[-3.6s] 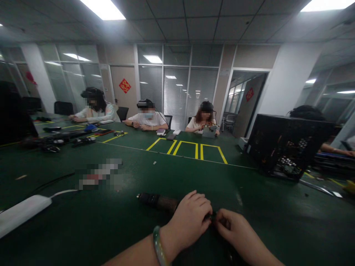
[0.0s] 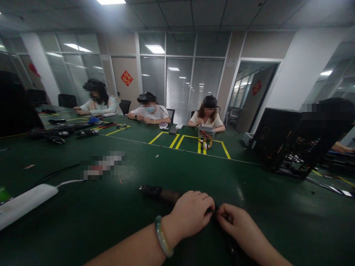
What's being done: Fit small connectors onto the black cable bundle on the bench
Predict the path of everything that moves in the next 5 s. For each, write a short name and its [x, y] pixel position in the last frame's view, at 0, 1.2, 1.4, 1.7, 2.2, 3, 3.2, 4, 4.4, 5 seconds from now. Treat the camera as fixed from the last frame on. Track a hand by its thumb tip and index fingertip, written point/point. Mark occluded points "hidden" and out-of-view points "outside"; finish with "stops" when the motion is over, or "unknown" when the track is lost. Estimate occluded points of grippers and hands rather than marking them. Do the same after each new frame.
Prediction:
black and brown electric screwdriver: [176, 197] [174, 198] [174, 197] [174, 198] [174, 202] [171, 207] [172, 198] [176, 184] stops
black cable with wire connectors: [233, 250] [233, 258] [236, 263] outside outside outside outside [229, 259] [226, 241] [227, 233]
left hand: [212, 214]/[212, 210] [211, 214]/[212, 208] [211, 215]/[212, 210] [212, 215]/[213, 212] [215, 220]/[214, 213] [213, 226]/[213, 221] [211, 211]/[211, 206] [209, 193]/[208, 189] stops
right hand: [218, 217]/[218, 222] [219, 217]/[218, 222] [219, 218]/[218, 221] [219, 218]/[219, 221] [221, 220]/[220, 222] [220, 225]/[219, 225] [217, 210]/[216, 210] [214, 193]/[213, 194] stops

